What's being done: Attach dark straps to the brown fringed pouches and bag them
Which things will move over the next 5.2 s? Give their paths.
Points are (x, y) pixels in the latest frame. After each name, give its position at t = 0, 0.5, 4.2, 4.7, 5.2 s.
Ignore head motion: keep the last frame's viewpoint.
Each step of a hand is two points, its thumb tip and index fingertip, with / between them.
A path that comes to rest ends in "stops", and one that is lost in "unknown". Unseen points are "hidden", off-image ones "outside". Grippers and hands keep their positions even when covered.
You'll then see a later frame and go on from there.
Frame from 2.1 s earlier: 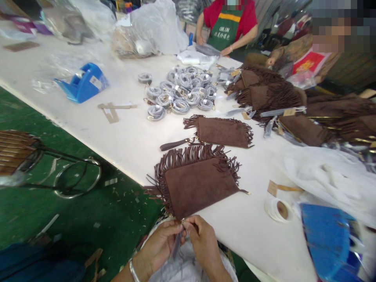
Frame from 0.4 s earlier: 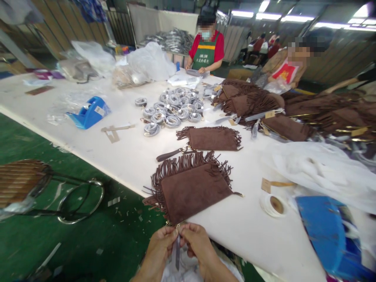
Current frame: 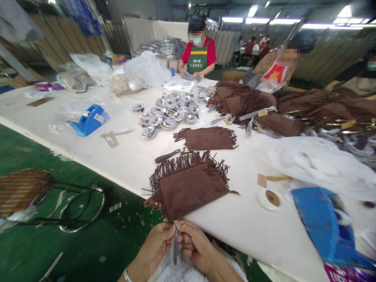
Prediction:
brown fringed pouch: (192, 188) (192, 188) (202, 164) stops
right hand: (178, 226)/(177, 228) (201, 219)/(197, 220) (327, 179)/(327, 176) (335, 189)/(332, 190) outside/(375, 194)

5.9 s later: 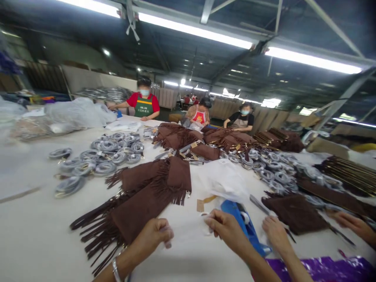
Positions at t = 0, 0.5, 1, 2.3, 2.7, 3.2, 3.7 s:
translucent white sleeve: (188, 227) (149, 255) outside outside outside outside outside
left hand: (173, 234)/(170, 239) (122, 265)/(121, 270) outside outside outside outside outside
right hand: (207, 219)/(211, 226) (176, 229)/(180, 237) (149, 261)/(153, 271) outside outside outside outside

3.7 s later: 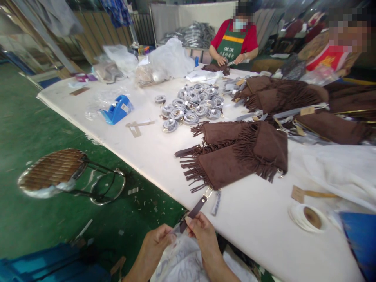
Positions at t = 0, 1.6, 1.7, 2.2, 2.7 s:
brown fringed pouch: (223, 164) (217, 183) stops
dark wrist strap with clasp: (189, 217) (189, 235) (191, 234) (193, 236) (187, 243)
translucent white sleeve: (173, 237) (184, 240) (185, 239) (188, 240) (183, 246)
left hand: (175, 235)/(174, 240) (192, 224)/(189, 229) (193, 222)/(191, 228) (199, 216)/(196, 222) (196, 215)/(195, 226)
right hand: (187, 217)/(190, 221) (196, 223)/(192, 227) (199, 224)/(194, 228) (197, 226)/(194, 228) (195, 228)/(193, 233)

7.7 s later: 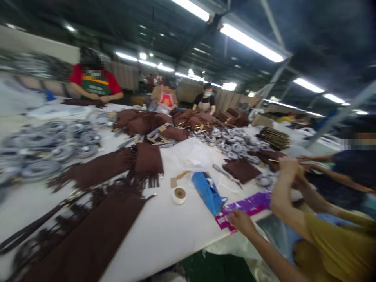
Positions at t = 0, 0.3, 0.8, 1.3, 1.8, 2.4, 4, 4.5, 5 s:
brown fringed pouch: hidden (88, 242) (84, 244) (80, 248) (81, 249) (89, 243) hidden (90, 244) (91, 243)
right hand: (229, 218)/(238, 224) (168, 260)/(168, 256) outside outside outside outside unknown

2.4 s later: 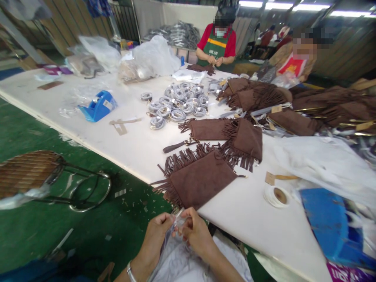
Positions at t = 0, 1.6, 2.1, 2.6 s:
dark wrist strap with clasp: (170, 231) hidden (180, 225) (174, 231)
translucent white sleeve: (167, 237) hidden (178, 228) (172, 236)

